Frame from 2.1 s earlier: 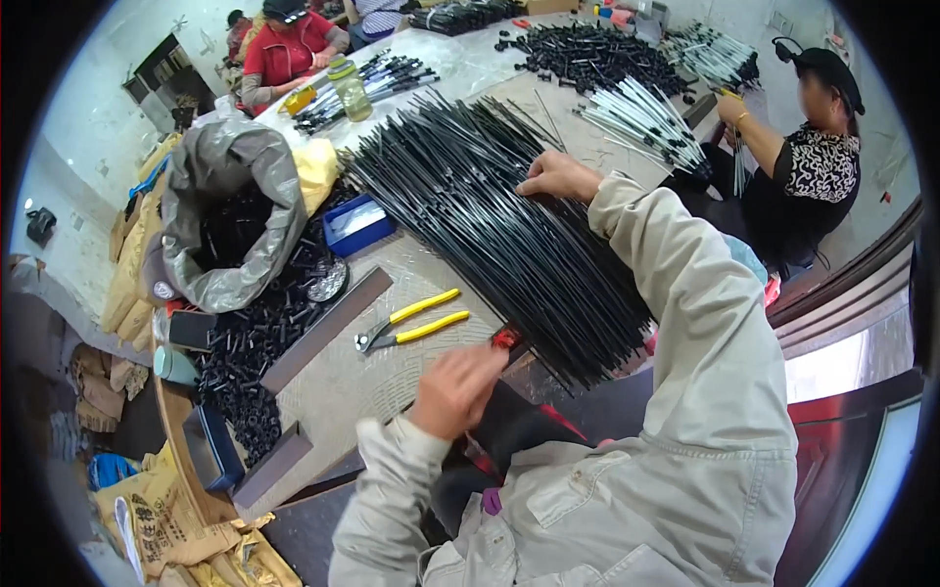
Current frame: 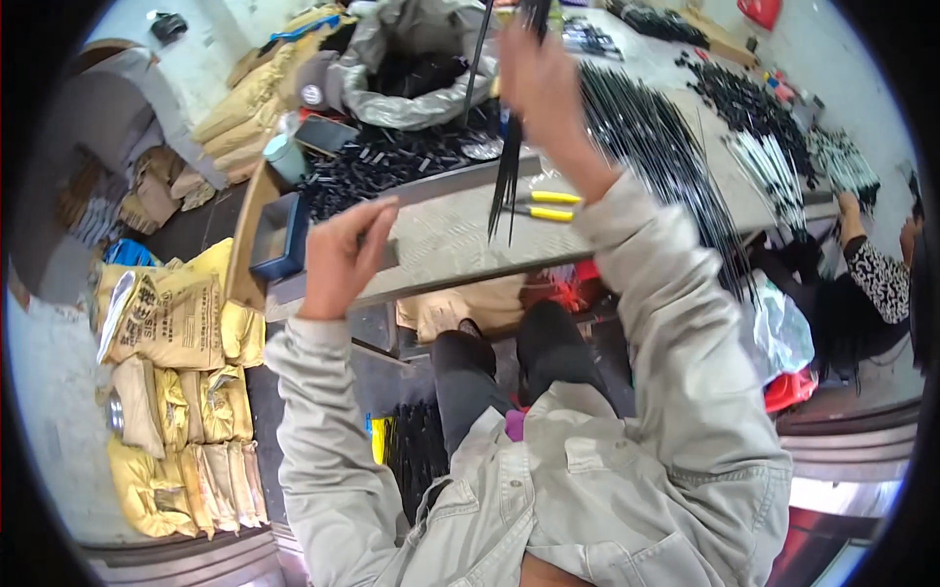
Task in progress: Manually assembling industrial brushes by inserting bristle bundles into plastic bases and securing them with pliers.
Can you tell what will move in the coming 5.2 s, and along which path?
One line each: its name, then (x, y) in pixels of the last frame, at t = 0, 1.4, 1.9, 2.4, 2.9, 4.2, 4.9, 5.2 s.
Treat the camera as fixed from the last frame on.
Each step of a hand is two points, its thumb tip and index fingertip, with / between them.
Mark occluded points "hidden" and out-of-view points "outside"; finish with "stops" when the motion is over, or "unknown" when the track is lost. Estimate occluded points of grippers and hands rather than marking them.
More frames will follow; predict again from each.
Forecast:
small bundle of black ribs: (520, 95) (445, 161) (441, 172) (447, 176) (449, 168) (420, 177) (394, 221) (465, 232)
left hand: (402, 210)/(404, 197) (443, 144)/(460, 134) (426, 145)/(451, 134) (442, 150)/(462, 139) (452, 142)/(457, 140) (439, 153)/(436, 126) (399, 185)/(395, 160) (435, 225)/(438, 212)
right hand: (507, 51)/(510, 42) (473, 192)/(462, 197) (455, 197)/(447, 198) (479, 181)/(478, 184) (481, 185)/(476, 186) (629, 151)/(632, 144) (448, 274)/(424, 286) (473, 262)/(448, 275)

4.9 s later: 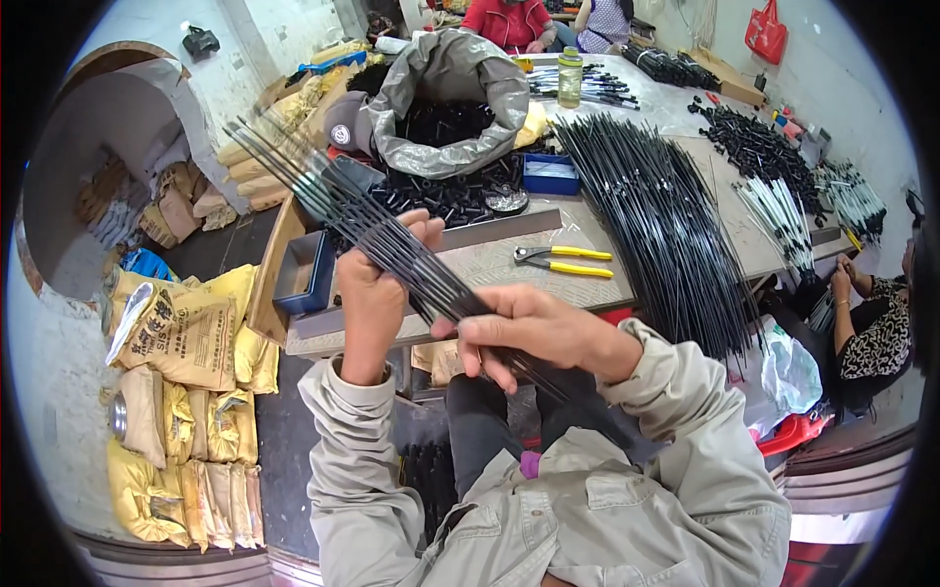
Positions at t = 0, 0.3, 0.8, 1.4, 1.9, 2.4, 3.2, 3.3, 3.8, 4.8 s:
small bundle of black ribs: (419, 271) (484, 283) (463, 302) (478, 300) (480, 306) (484, 300) (481, 305) (481, 307) (478, 312) (477, 316)
large pile of black ribs: (656, 220) (656, 220) (656, 220) (656, 220) (656, 220) (656, 220) (662, 215) (670, 212) (679, 201) (634, 181)
left hand: (423, 237)/(419, 212) (454, 275)/(458, 262) (450, 217)/(466, 188) (499, 338)/(499, 281) (493, 336)/(494, 281) (493, 336)/(494, 281) (489, 335)/(493, 281) (487, 336)/(492, 282) (486, 335)/(490, 281) (494, 337)/(491, 281)
right hand: (468, 324)/(445, 334) (492, 314)/(468, 325) (492, 363)/(481, 363) (505, 360)/(497, 358) (662, 305)/(654, 279) (669, 279)/(676, 263) (619, 218)/(613, 183) (625, 216)/(619, 183) (641, 202)/(631, 170) (560, 172)/(561, 169)

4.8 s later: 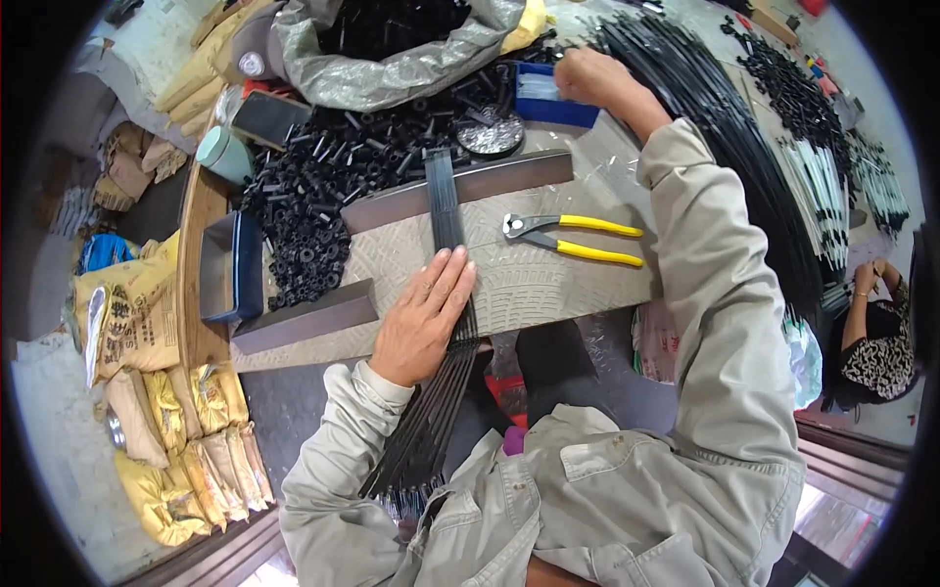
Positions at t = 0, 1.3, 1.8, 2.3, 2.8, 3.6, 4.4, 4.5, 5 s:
small bundle of black ribs: (455, 316) (453, 312) (456, 313) (459, 313) (464, 315) (472, 342) (477, 332) stops
thin silver wire: hidden (454, 150) (451, 153) (448, 150) (447, 153) (454, 177) stops
left hand: (479, 339)/(472, 265) (454, 316)/(464, 264) unknown
right hand: (570, 87)/(572, 83) (497, 151)/(472, 147) (498, 153)/(469, 147) (476, 145)/(468, 143) (472, 145)/(460, 134) (570, 77)/(568, 78) (550, 78)/(543, 75) (509, 117)/(501, 115) (498, 154)/(490, 152)

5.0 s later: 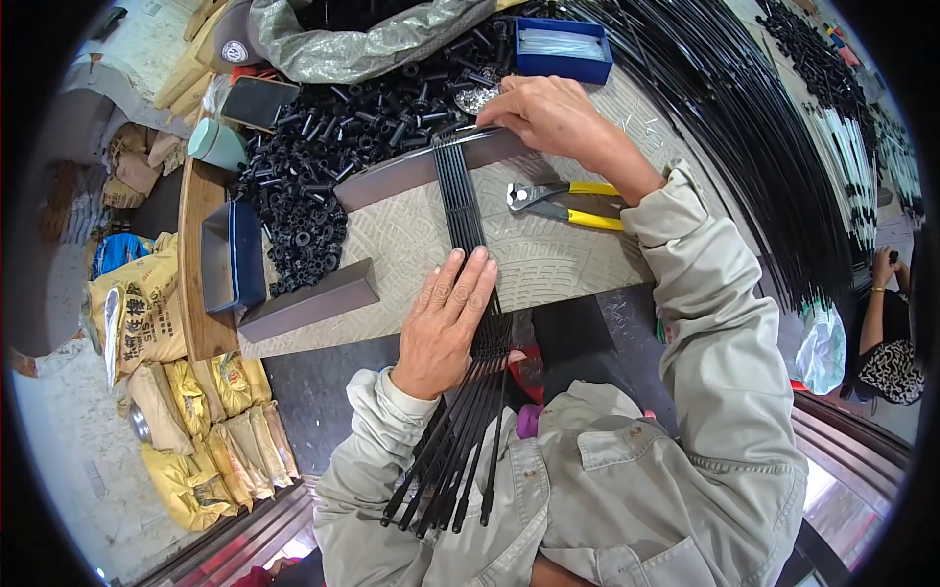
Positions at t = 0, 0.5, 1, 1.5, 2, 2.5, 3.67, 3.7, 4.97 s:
small bundle of black ribs: (483, 311) (485, 313) (487, 312) (485, 287) (484, 280) (462, 421) (460, 385) (461, 385) (612, 478)
thin silver wire: (452, 143) (453, 143) (457, 143) (437, 121) (429, 129) (397, 321) (372, 273) (374, 272) hidden
thin silver wire: (467, 131) (461, 133) (462, 134) (433, 113) (420, 123) (382, 316) (357, 268) (359, 267) hidden
thin silver wire: hidden hidden hidden hidden (549, 63) (506, 407) (505, 404) (506, 409) hidden
right hand: (498, 117)/(489, 116) (494, 118)/(478, 121) (494, 117)/(486, 117) (563, 41)/(557, 37) (584, 56)/(571, 50) (589, 387)/(539, 419) (577, 376)/(546, 428) (572, 381)/(536, 434) (815, 569)/(818, 567)

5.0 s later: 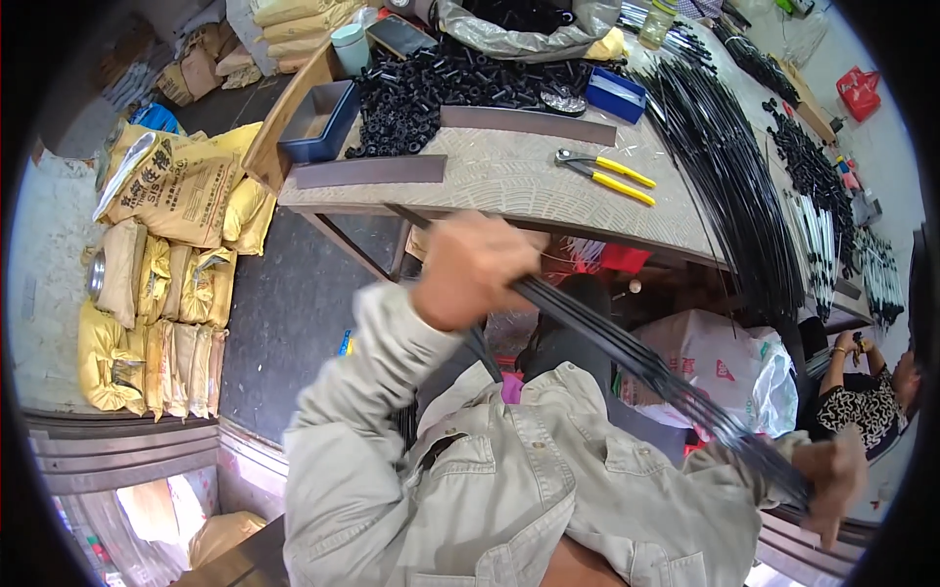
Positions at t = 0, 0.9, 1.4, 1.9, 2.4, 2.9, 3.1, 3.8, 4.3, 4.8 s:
small bundle of black ribs: (602, 335) (508, 282) (505, 295) (513, 272) (491, 269) (480, 263) (489, 265) (490, 269) (475, 276) (472, 277)
thin silver wire: hidden hidden (493, 280) (499, 260) (471, 256) (460, 252) hidden hidden hidden hidden
thin silver wire: hidden hidden (483, 274) (497, 254) (469, 251) (460, 245) hidden hidden hidden hidden
left hand: (540, 297)/(519, 266) (523, 318)/(522, 306) (511, 281)/(525, 298) (519, 260)/(531, 281) (498, 257)/(511, 277) (484, 254)/(500, 274) (490, 253)/(502, 272) (482, 245)/(494, 263) (461, 246)/(478, 265) (460, 250)/(475, 266)
right hand: (807, 526)/(811, 520) (498, 329)/(490, 325) (547, 344)/(539, 325) (588, 448)/(588, 441) (593, 459)/(594, 454) (573, 491)/(578, 484) (557, 475)/(564, 469) unknown

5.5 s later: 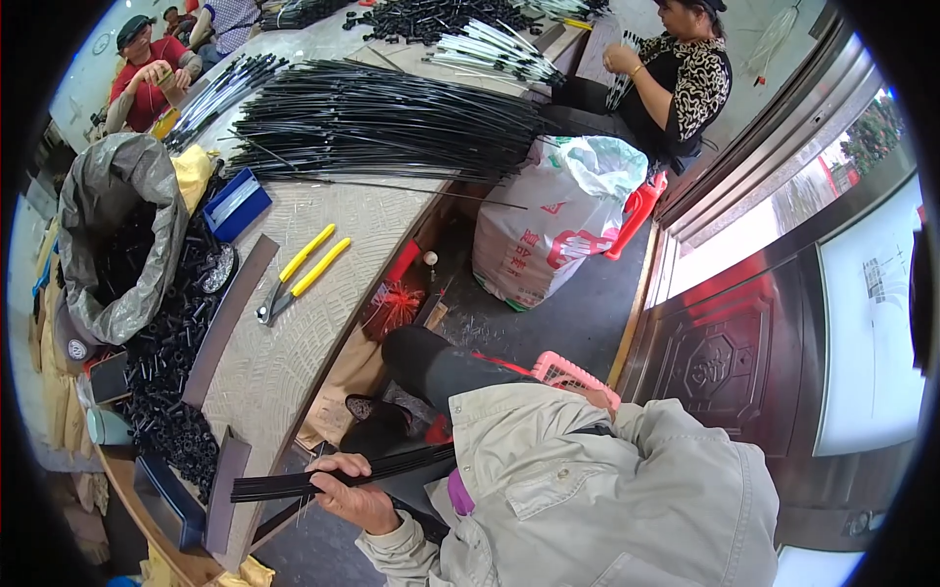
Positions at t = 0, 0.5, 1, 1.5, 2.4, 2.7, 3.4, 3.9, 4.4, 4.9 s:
small bundle of black ribs: (344, 477) (342, 475) (339, 471) (333, 467) (335, 455) (336, 448) (340, 431) (323, 419) (344, 417) (454, 450)
thin silver wire: hidden hidden hidden hidden (331, 461) (333, 456) (331, 442) (330, 433) (340, 425) (350, 418)
thin silver wire: hidden hidden hidden hidden (327, 462) (329, 456) (325, 443) (323, 434) (331, 425) (339, 417)
small red-capped bottle: hidden hidden hidden hidden hidden hidden (108, 375) (122, 426) stops
left hand: (313, 479)/(334, 465) (316, 477)/(337, 462) (320, 472)/(340, 458) (326, 464)/(352, 452) (335, 451)/(355, 443) (337, 448)/(359, 437) (342, 428)/(360, 420) (335, 418)/(354, 416) (348, 421)/(358, 394) (369, 403)/(370, 384)

